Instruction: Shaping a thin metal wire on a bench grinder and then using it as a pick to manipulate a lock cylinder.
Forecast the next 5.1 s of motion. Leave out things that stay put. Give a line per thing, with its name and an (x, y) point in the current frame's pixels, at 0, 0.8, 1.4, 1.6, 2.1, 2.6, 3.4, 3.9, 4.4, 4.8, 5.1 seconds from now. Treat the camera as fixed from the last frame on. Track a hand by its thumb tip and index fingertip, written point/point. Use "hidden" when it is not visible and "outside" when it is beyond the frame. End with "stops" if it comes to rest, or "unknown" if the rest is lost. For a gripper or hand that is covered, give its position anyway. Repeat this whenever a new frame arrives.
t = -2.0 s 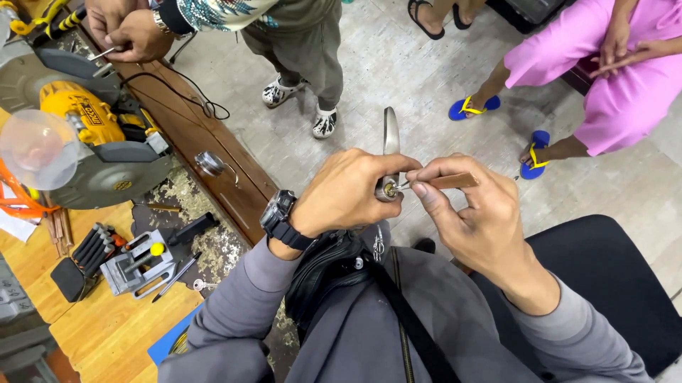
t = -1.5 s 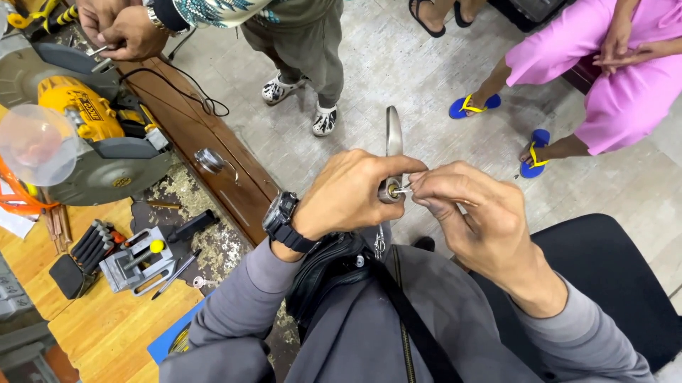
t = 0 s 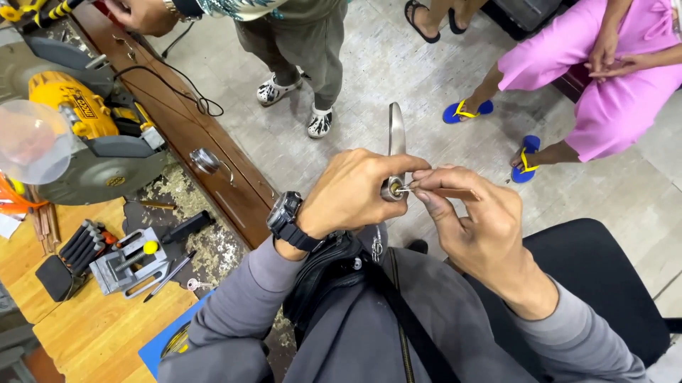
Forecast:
lock pick with flat brown handle: (445, 193) (440, 192) (459, 182) (461, 185) (447, 193) (445, 198) (450, 191) (445, 205) (450, 189) (447, 182) (448, 188)
right hand: (425, 189)/(427, 180) (420, 194)/(421, 184) (432, 184)/(437, 175) (430, 186)/(440, 180) (421, 193)/(427, 186) (425, 199)/(426, 190) (421, 191)/(429, 181) (425, 198)/(424, 200) (419, 201)/(426, 186) (418, 187)/(425, 174) (420, 193)/(426, 176)

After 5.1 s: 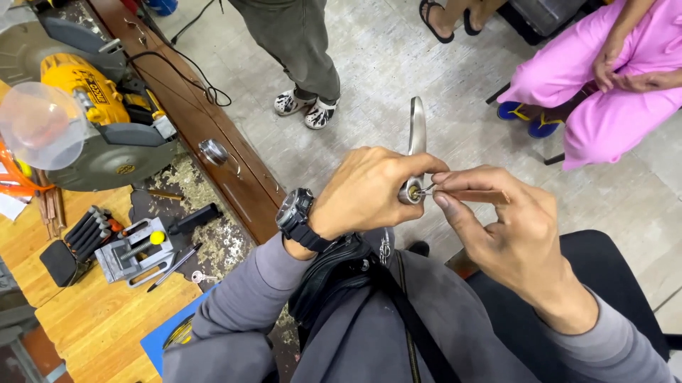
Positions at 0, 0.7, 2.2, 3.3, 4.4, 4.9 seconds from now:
lock pick with flat brown handle: (469, 196) (467, 201) (471, 212) (509, 211) (471, 202) (468, 206)
left hand: (418, 200)/(438, 171) (414, 204)/(438, 178) (418, 206)/(444, 173) (424, 196)/(452, 176) (426, 204)/(451, 168) (425, 205)/(450, 168)
right hand: (439, 199)/(446, 182) (436, 206)/(441, 194) (451, 202)/(444, 204) (470, 202)/(496, 195) (439, 200)/(457, 185) (443, 203)/(450, 195)

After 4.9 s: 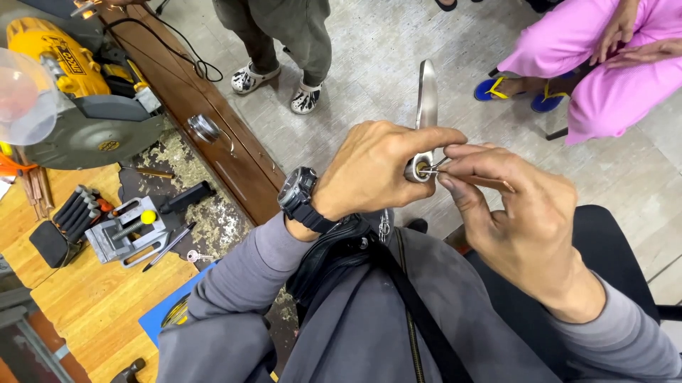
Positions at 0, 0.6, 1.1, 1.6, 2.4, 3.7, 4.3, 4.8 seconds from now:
lock pick with flat brown handle: (476, 180) (477, 177) (475, 176) (483, 172) (488, 173) (502, 168) (490, 168) (475, 171)
thin bent metal tension wrench: (438, 163) (439, 164) (439, 163) (441, 160) (447, 156) (441, 148) (435, 161) (436, 160)
left hand: (428, 180)/(456, 140) (427, 180)/(457, 143) (426, 177)/(459, 142) (429, 174)/(455, 141) (432, 173)/(458, 135) (427, 159)/(457, 133) (426, 176)/(454, 144) (427, 175)/(454, 139)
right hand: (448, 176)/(457, 168) (444, 178)/(453, 169) (443, 178)/(452, 167) (450, 167)/(472, 159) (455, 170)/(476, 156) (481, 164)/(496, 155) (454, 172)/(473, 160) (447, 171)/(461, 158)

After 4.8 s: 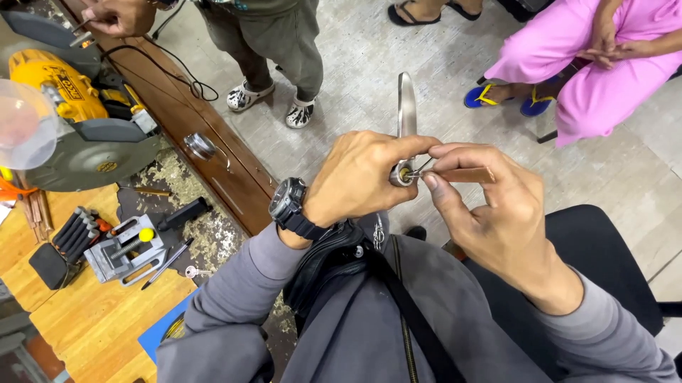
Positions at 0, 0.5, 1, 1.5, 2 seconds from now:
right hand: (431, 175)/(442, 163) (430, 175)/(445, 165) (437, 174)/(437, 178) (427, 173)/(437, 159) (419, 174)/(428, 161)

